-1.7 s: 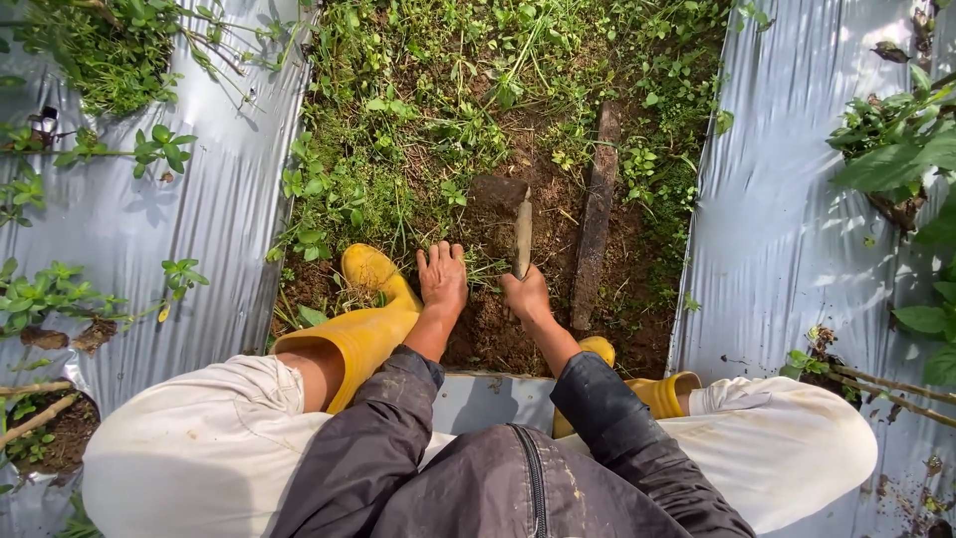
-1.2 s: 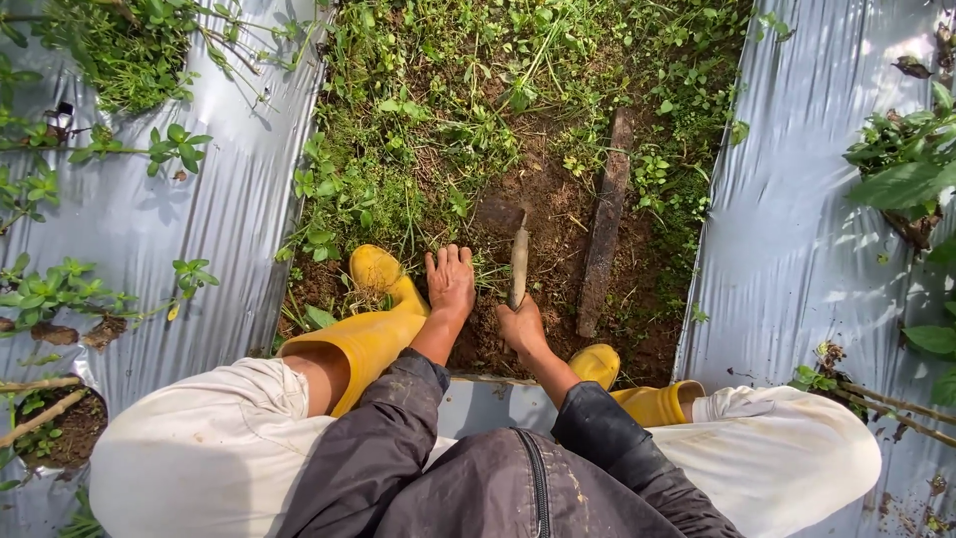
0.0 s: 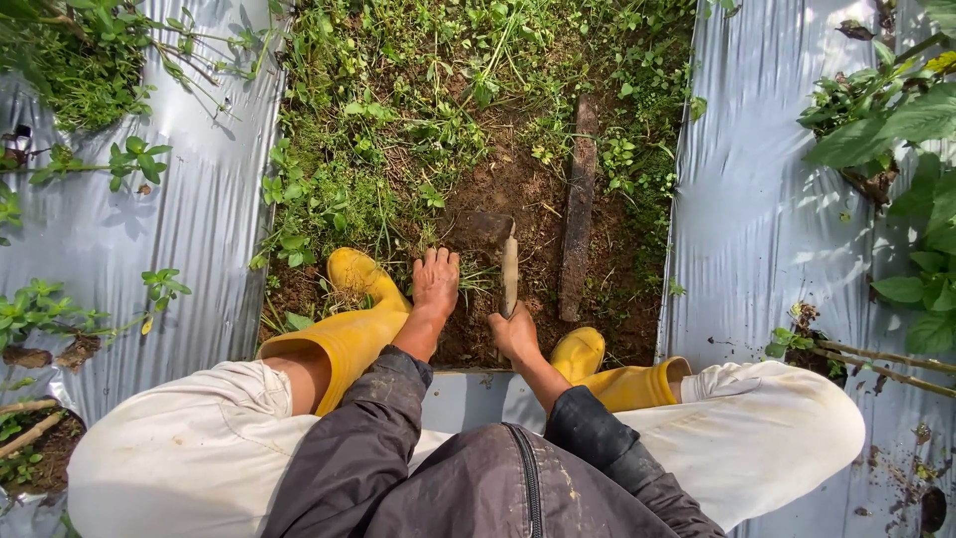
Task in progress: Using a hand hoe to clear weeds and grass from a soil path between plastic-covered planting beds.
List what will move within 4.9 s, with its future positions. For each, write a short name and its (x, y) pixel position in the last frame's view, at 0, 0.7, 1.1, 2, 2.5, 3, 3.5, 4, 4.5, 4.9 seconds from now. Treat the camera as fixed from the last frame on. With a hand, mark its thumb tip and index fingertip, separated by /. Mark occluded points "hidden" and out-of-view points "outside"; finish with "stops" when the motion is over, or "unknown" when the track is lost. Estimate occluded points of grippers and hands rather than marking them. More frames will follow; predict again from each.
hand hoe with wooden handle: (509, 257) (515, 284) (460, 258) (438, 243) (453, 260) (451, 261) (519, 183) (474, 207) (460, 223) (456, 219)
left hand: (443, 277)/(452, 258) (438, 291)/(450, 253) (410, 268)/(409, 233) (391, 265)/(386, 231) (412, 280)/(411, 247) (414, 275)/(413, 254) stops
right hand: (498, 311)/(502, 310) (491, 337)/(500, 338) (452, 312)/(461, 308) (430, 301)/(443, 295) (456, 317)/(461, 312) (447, 325)/(459, 315) (485, 248)/(494, 244) (475, 263)/(480, 263) (467, 271)/(474, 269) (458, 274)/(464, 271)

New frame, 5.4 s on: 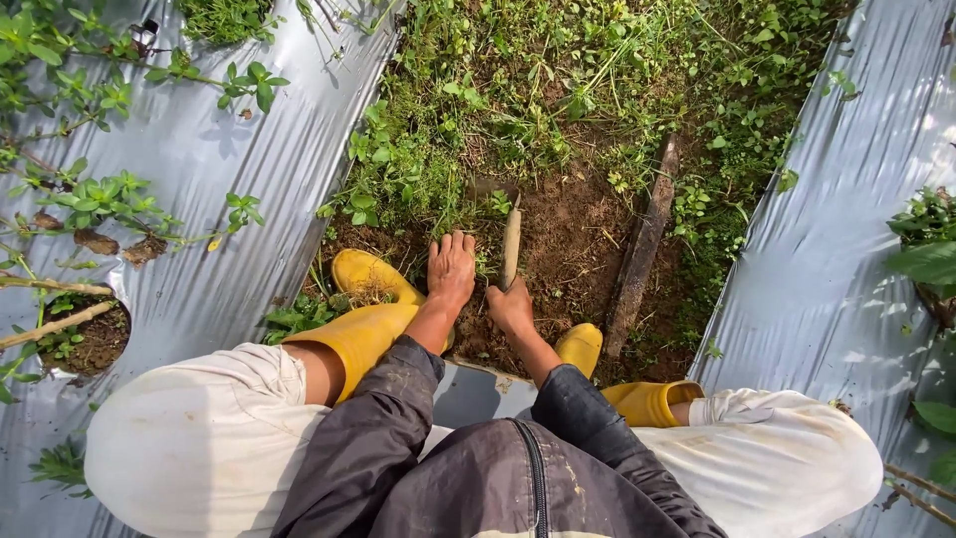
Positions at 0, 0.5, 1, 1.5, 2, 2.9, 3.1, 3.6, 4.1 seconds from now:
hand hoe with wooden handle: (511, 230) (580, 207) (483, 264) (546, 223) (545, 188) (503, 165) (493, 176) (477, 247) (496, 210)
left hand: (455, 270)/(465, 249) (459, 273)/(467, 254) (454, 279)/(460, 233) (448, 277)/(445, 250) (431, 263)/(428, 238) (440, 255)/(435, 240) (440, 254)/(435, 240) (440, 260)/(437, 236) (439, 267)/(427, 240)
right hand: (493, 289)/(498, 290) (529, 265)/(532, 266) (486, 331)/(494, 319) (519, 280)/(522, 280) (505, 247)/(511, 246) (488, 232)/(496, 229) (486, 242)/(491, 241) (471, 305)/(483, 296) (484, 277)/(489, 274)

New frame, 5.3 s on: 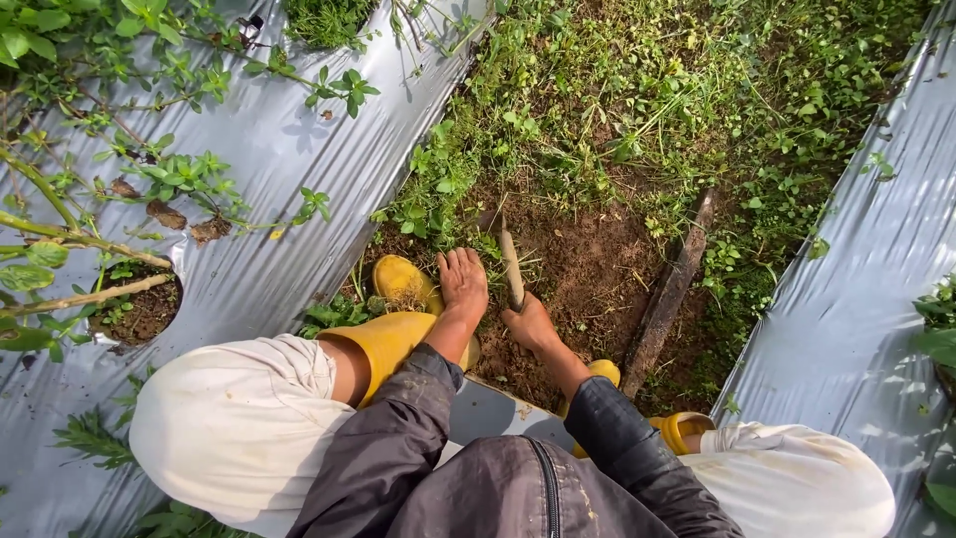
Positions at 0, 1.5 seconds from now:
hand hoe with wooden handle: (506, 248) (499, 208)
left hand: (473, 281)/(468, 252) (463, 279)/(451, 238)
right hand: (511, 305)/(513, 302) (501, 266)/(503, 258)

